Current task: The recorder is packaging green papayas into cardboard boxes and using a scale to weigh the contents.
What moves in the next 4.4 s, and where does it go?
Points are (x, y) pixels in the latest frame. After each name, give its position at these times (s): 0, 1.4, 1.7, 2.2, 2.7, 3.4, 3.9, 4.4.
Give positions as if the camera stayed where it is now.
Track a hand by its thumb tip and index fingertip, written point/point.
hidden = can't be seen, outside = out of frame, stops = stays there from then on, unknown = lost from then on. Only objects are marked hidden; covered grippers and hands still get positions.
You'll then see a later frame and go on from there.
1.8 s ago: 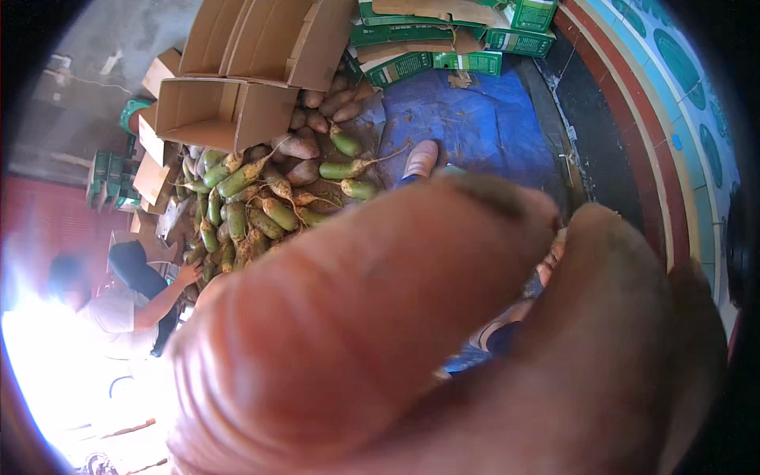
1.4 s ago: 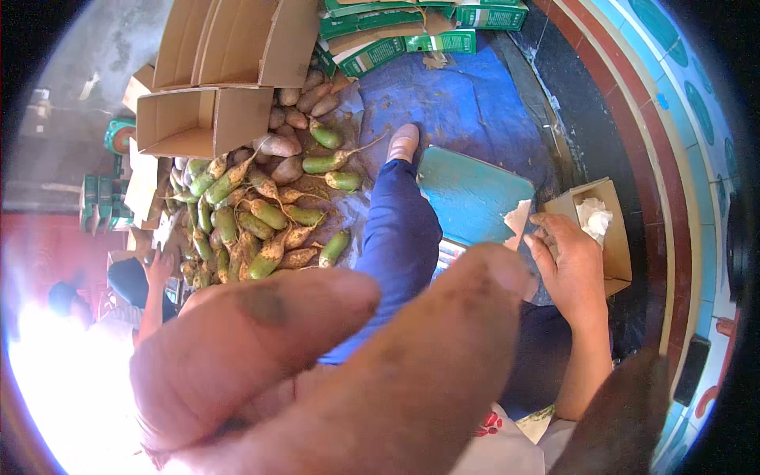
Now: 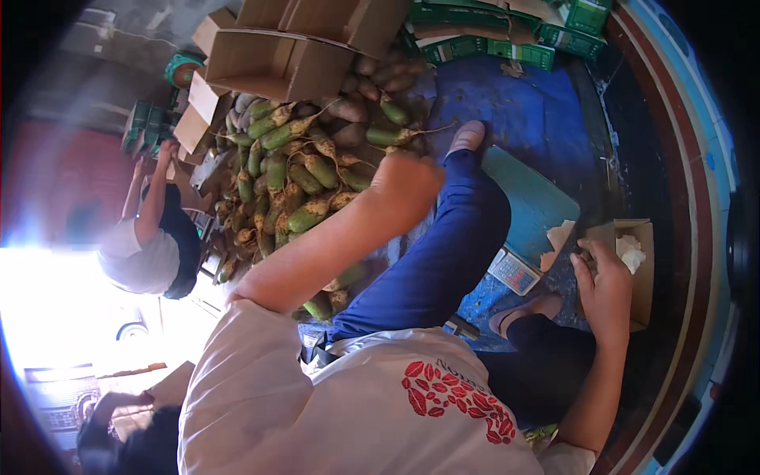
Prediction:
small metal peeler knife: (587, 258) (597, 248) hidden hidden hidden hidden (658, 242) hidden
left hand: (426, 192)/(430, 181) (340, 297)/(333, 282) (342, 291)/(336, 281) (345, 280)/(340, 273) (348, 266)/(346, 259) (231, 184)/(220, 171) (304, 28)/(314, 17) (235, 165)/(250, 162)
right hand: (583, 259)/(589, 244) (590, 246)/(596, 239) (618, 233)/(617, 230) (651, 232)/(648, 232) (684, 253)/(679, 249) (652, 246)/(649, 234) (637, 251)/(638, 244) (644, 265)/(645, 260)

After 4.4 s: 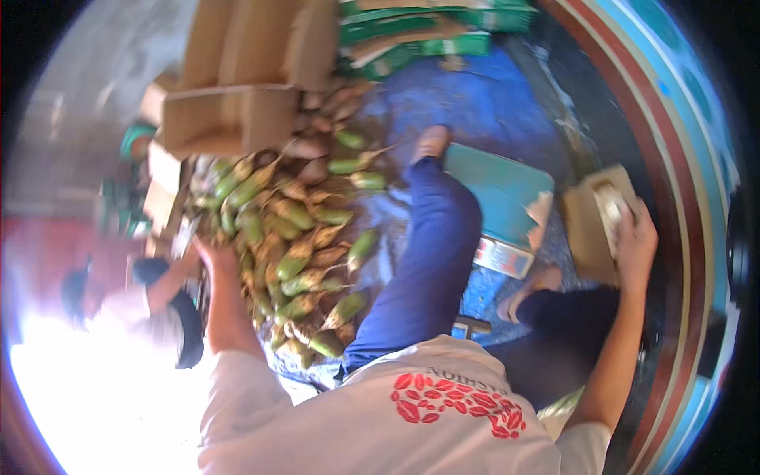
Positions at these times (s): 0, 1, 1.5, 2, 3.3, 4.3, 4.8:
large open brown cardboard box: (279, 43) (279, 43) (279, 43) (279, 43) (279, 43) (247, 13) outside
small metal peeler knife: hidden hidden (635, 175) hidden hidden hidden (609, 234)
left hand: (198, 237)/(211, 229) (217, 236)/(229, 233) (280, 206)/(295, 204) (309, 208)/(319, 209) (252, 134)/(225, 127) (226, 43)/(217, 54) (196, 30)/(189, 28)
right hand: (626, 208)/(625, 202) (624, 204)/(621, 194) (614, 203)/(614, 193) (618, 217)/(618, 207) (611, 239)/(612, 231) (595, 230)/(597, 224) (607, 232)/(608, 227)

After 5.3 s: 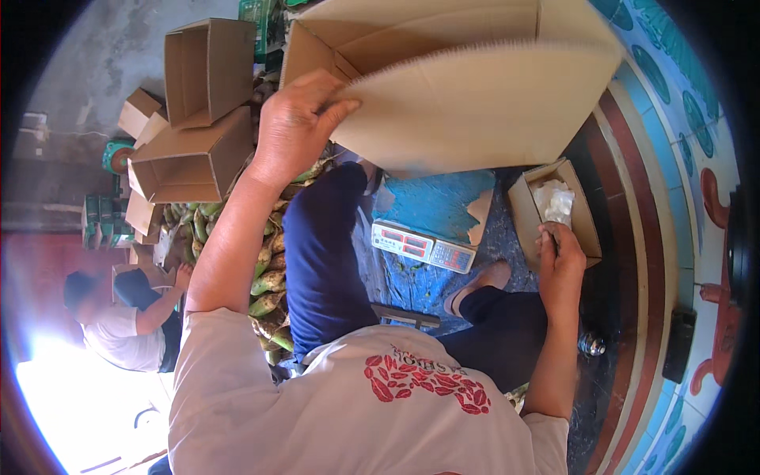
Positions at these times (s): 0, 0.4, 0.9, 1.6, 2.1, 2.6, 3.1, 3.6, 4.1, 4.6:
large open brown cardboard box: (445, 83) (436, 154) (436, 179) stops
clear plastic liner bag: hidden hidden hidden (553, 211) (549, 210) (550, 214) (567, 217) (583, 227) (605, 185) (510, 98)
small metal peeler knife: (550, 240) (552, 254) (599, 253) hidden hidden hidden hidden hidden hidden hidden
left hand: (354, 106)/(341, 92) (357, 190)/(355, 180) (354, 212)/(357, 203) (348, 216)/(355, 207) (365, 221)/(364, 193) (380, 225)/(379, 193) (421, 218)/(419, 187) (575, 222)/(586, 196) (601, 160)/(604, 158) (430, 62)/(466, 64)
right hand: (550, 238)/(549, 229) (552, 252)/(552, 244) (594, 253)/(594, 243) (565, 246)/(571, 245) (560, 242)/(562, 241) (558, 244)/(559, 243) (594, 232)/(595, 231) (611, 213)/(609, 213) (547, 232)/(563, 210) (573, 213)/(582, 192)

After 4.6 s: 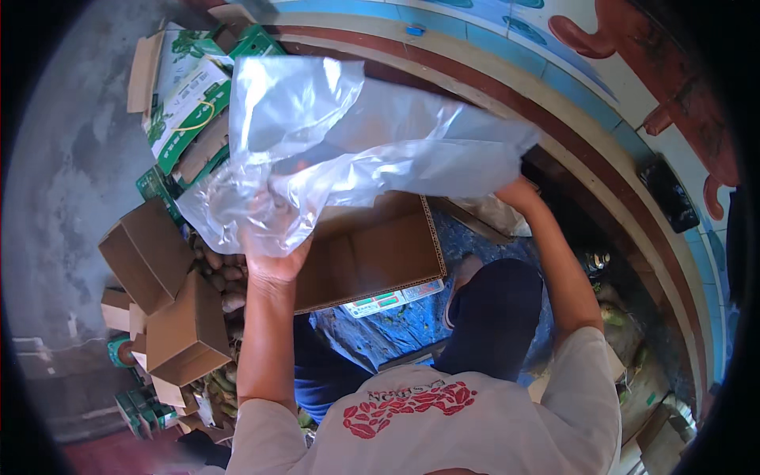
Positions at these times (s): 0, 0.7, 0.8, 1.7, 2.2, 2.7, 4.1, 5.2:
clear plastic liner bag: (338, 148) (288, 236) (284, 247) (353, 212) (323, 223) (311, 231) (344, 234) (311, 247)
left hand: (249, 189)/(275, 165) (291, 265)/(283, 246) (288, 271)/(279, 250) (236, 293)/(236, 276) (321, 244)/(296, 227) (280, 251)/(292, 241) (330, 272)/(328, 273) (196, 244)/(201, 239)
right hand: (478, 181)/(475, 155) (443, 275)/(435, 257) (434, 283)/(431, 266) (348, 184)/(349, 171) (345, 256)/(336, 233) (367, 233)/(371, 223) (385, 183)/(383, 189) (399, 192)/(391, 179)

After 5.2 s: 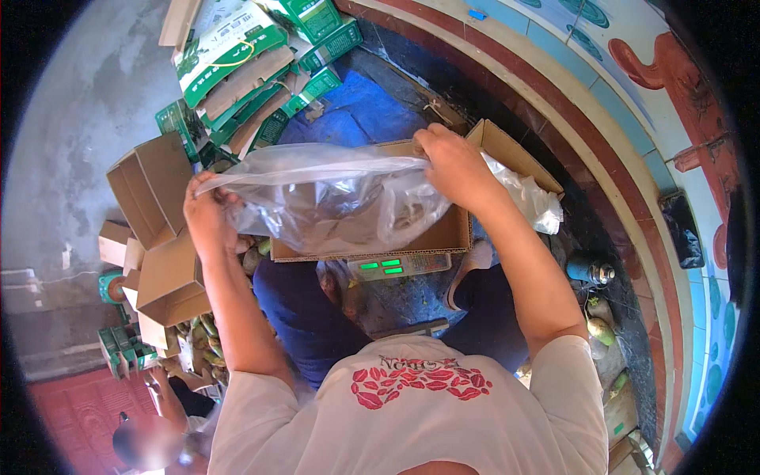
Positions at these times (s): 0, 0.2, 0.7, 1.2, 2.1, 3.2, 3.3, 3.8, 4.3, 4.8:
clear plastic liner bag: (332, 199) (324, 203) (312, 197) (320, 210) (324, 195) (362, 205) (364, 206) (324, 216) (331, 212) (373, 205)
left hand: (212, 180)/(219, 175) (185, 196)/(190, 192) (138, 198)/(158, 186) (184, 202)/(213, 200) (192, 253)/(202, 251) (294, 173)/(296, 175) (305, 173)/(307, 174) (312, 196)/(318, 187) (277, 185)/(278, 180) (296, 183)/(299, 180)
right hand: (432, 161)/(426, 147) (458, 152)/(455, 134) (421, 147)/(447, 110) (420, 196)/(441, 159) (494, 197)/(484, 195) (414, 165)/(407, 152) (407, 171)/(397, 159) (321, 197)/(308, 166) (295, 184)/(302, 186) (315, 189)/(320, 193)

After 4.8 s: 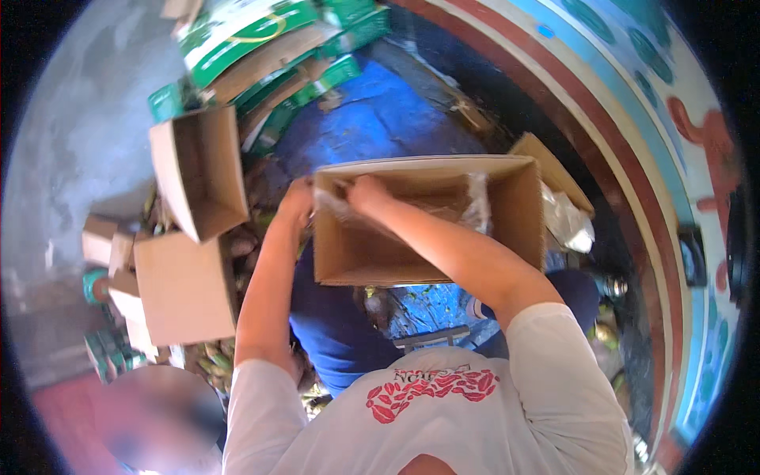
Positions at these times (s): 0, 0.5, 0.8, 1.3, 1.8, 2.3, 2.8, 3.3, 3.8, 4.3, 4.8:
clear plastic liner bag: (410, 211) (416, 214) (404, 217) (426, 209) (442, 216) (437, 210) (457, 214) (428, 208) (424, 207) (430, 217) (429, 219)
left hand: (323, 182)/(326, 179) (400, 213)/(396, 201) (427, 200)/(418, 172) (453, 175)/(437, 148) (449, 180)/(450, 169) (465, 191)/(466, 181) (486, 192)/(485, 189) (493, 181)/(491, 182) (482, 192)/(475, 192) (426, 288)/(414, 252) (433, 292)/(414, 279)
right hand: (347, 190)/(349, 195) (458, 199)/(458, 194) (433, 203)/(433, 192) (449, 190)/(449, 175) (488, 194)/(493, 175) (512, 180)/(519, 167) (538, 176)/(541, 170) (531, 157)/(532, 164) (525, 171)/(526, 171) (563, 184)/(563, 182) (390, 232)/(391, 226)

